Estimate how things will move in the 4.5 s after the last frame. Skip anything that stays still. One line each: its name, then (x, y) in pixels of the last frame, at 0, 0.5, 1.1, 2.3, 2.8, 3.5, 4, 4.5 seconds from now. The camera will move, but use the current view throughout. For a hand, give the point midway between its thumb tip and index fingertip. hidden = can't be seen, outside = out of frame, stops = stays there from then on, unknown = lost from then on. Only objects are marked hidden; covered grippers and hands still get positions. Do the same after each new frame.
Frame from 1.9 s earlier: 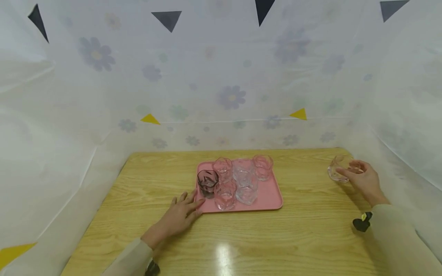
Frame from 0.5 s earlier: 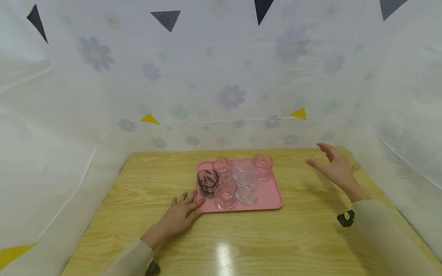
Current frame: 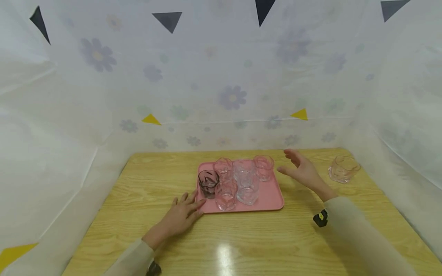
pink transparent cup: (264, 168) (264, 168) (264, 168) (267, 165) (289, 165) (311, 170) (319, 173) (321, 173)
right hand: (284, 159) (273, 163) (268, 163) (271, 162) (294, 162) (316, 167) (323, 171) (327, 170)

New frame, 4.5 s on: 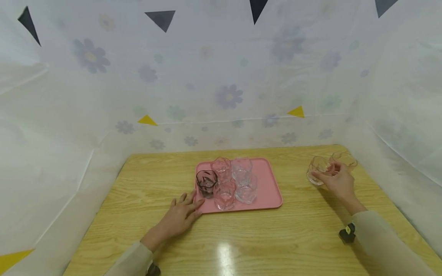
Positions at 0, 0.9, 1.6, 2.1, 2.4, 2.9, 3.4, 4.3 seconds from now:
right hand: (325, 167) (327, 165) (301, 163) (271, 172) (260, 177) (252, 182) stops

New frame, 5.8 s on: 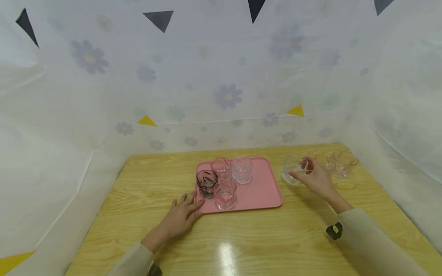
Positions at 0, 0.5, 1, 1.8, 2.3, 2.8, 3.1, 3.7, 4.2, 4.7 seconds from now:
right hand: (298, 167) (300, 168) (301, 172) (305, 161) (285, 159) (259, 164) (252, 166) (246, 165) stops

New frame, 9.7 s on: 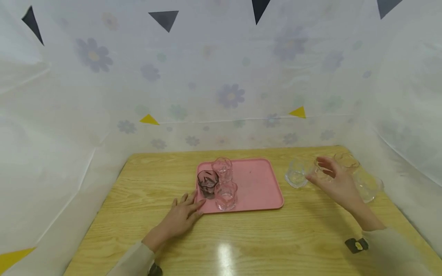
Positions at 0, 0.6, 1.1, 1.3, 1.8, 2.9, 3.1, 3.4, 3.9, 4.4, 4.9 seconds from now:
pink transparent cup: (226, 195) (226, 195) (226, 195) (226, 195) (226, 195) (231, 193) (240, 189) (262, 185) (291, 185) (317, 189) (332, 189)
right hand: (315, 167) (270, 176) (246, 186) (241, 190) (232, 192) (231, 191) (241, 187) (263, 183) (293, 183) (320, 187) (335, 187)

